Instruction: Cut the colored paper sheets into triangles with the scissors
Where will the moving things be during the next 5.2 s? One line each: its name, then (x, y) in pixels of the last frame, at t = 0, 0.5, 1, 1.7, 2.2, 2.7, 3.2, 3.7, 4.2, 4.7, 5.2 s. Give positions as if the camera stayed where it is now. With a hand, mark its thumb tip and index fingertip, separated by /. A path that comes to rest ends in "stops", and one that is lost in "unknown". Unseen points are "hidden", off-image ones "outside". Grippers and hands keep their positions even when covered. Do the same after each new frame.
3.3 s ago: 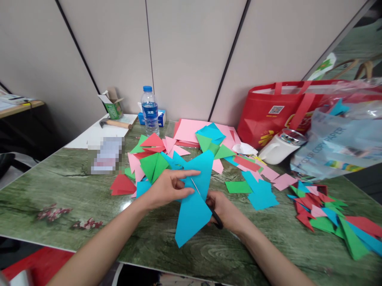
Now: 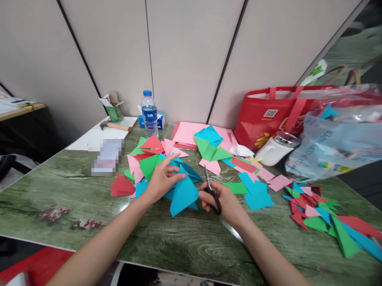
black-handled scissors: (211, 192) (215, 190) (218, 190) (229, 189) (222, 194) (219, 188) (219, 189) (205, 202) stops
blue paper sheet: (183, 195) (192, 193) (182, 190) (197, 176) (193, 189) (195, 184) (190, 171) (186, 167) (188, 170) stops
left hand: (187, 176)/(181, 156) (190, 174)/(188, 182) (181, 167)/(180, 175) (195, 181)/(195, 175) (193, 184)/(195, 166) (195, 185)/(202, 178) (193, 181)/(195, 169) (189, 178)/(191, 160) (189, 184)/(194, 164) stops
right hand: (198, 191)/(202, 191) (199, 192)/(206, 185) (203, 188)/(205, 185) (214, 184)/(220, 177) (213, 187)/(216, 181) (204, 186)/(211, 180) (204, 184)/(207, 180) (190, 206)/(194, 197) (192, 206)/(192, 197) (191, 206)/(193, 198) (190, 204)/(194, 200)

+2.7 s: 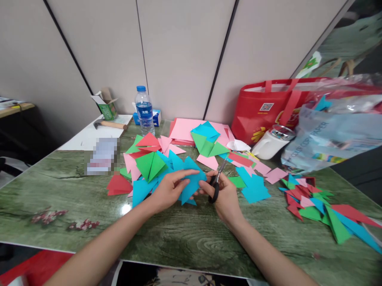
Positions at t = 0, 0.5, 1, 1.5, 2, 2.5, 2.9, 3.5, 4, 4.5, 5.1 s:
black-handled scissors: (216, 183) (216, 184) (202, 197) stops
blue paper sheet: (192, 180) (187, 168) (182, 163) (185, 167) (184, 167) (184, 166) (184, 167) (183, 167) (184, 167) (186, 171) (186, 171)
left hand: (192, 181)/(199, 174) (190, 177)/(191, 166) (185, 174)/(187, 157) (186, 180)/(190, 160) (186, 180)/(190, 160) (185, 180)/(189, 160) (185, 180)/(189, 160) (185, 179)/(188, 160) (186, 179)/(189, 160) stops
right hand: (201, 181)/(208, 175) (201, 180)/(204, 175) (187, 202)/(191, 193) (189, 202)/(190, 193) (188, 202)/(191, 194) (188, 201)/(191, 196) (187, 202)/(191, 196) (188, 200)/(191, 196) stops

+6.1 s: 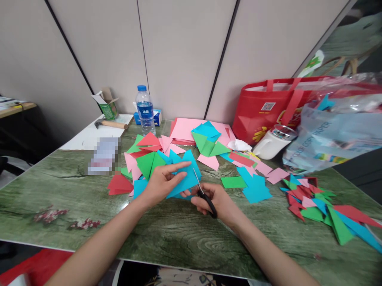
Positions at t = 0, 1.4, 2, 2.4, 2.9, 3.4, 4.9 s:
blue paper sheet: (187, 176) (185, 181) (185, 180) (187, 185) (187, 186) (188, 191) (189, 195)
left hand: (189, 176)/(193, 163) (191, 180)/(193, 163) (185, 170)/(189, 165) (189, 177)/(190, 169) (189, 178)/(190, 169) (192, 182)/(194, 173) (194, 187)/(197, 180)
right hand: (189, 199)/(192, 197) (189, 206)/(192, 200) (189, 198)/(193, 200) (188, 203)/(193, 199) (187, 201)/(194, 202) (188, 206)/(192, 196) (189, 206)/(193, 188)

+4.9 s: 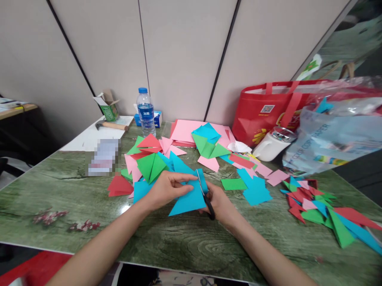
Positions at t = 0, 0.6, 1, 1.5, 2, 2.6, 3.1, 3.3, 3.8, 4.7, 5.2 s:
black-handled scissors: (207, 200) (222, 185) (215, 186) (216, 181) (222, 185) (213, 187) (216, 184) (220, 181) (204, 196) stops
blue paper sheet: (190, 197) (185, 187) (163, 166) (160, 163) stops
blue paper piece: (180, 164) (180, 164) (180, 164) (186, 170) (198, 170) (197, 194) (202, 201) (200, 193) (183, 163) (190, 166) (190, 167)
small blue paper strip: hidden (205, 176) (220, 181) stops
left hand: (194, 189)/(198, 182) (186, 176)/(190, 169) (181, 175)/(188, 166) (177, 178)/(185, 172) (191, 176)/(190, 175) (191, 181)/(192, 174) (196, 207)/(203, 200) (195, 206)/(202, 193) (183, 171)/(181, 156) (189, 179)/(189, 163) (189, 179)/(189, 163)
right hand: (189, 208)/(193, 190) (216, 173)/(218, 178) (202, 182)/(207, 175) (206, 177)/(211, 173) (212, 173)/(212, 166) (201, 188)/(201, 178) (201, 186)/(204, 173) (205, 180)/(209, 171) (192, 202)/(192, 189) (191, 203)/(192, 195) (191, 206)/(193, 196)

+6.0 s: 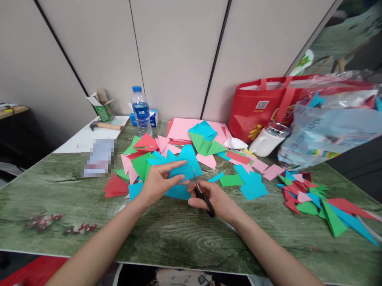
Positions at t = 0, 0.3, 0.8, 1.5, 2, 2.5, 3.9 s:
blue paper piece: (186, 164) (186, 165) (186, 164) (188, 168) (189, 168) (188, 168) (187, 175)

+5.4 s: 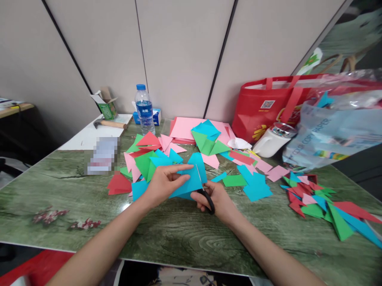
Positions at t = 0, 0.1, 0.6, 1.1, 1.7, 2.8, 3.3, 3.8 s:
black-handled scissors: (204, 193) (203, 193) (206, 197) (205, 197) (205, 196) (205, 197) (243, 170) (232, 164)
blue paper piece: (191, 178) (191, 178) (190, 188) (190, 188) (190, 188) (190, 194) (176, 175) (179, 169)
left hand: (191, 177)/(194, 168) (190, 175)/(194, 167) (192, 179)/(198, 174) (192, 179)/(198, 173) (191, 178)/(197, 173) (194, 184)/(198, 179) (177, 165)/(180, 161) (184, 170)/(189, 167)
right hand: (190, 194)/(195, 194) (189, 194)/(195, 195) (189, 203)/(190, 182) (187, 205)/(194, 190) (188, 202)/(197, 193) (190, 198)/(193, 190) (243, 157)/(242, 164) (226, 154)/(229, 156)

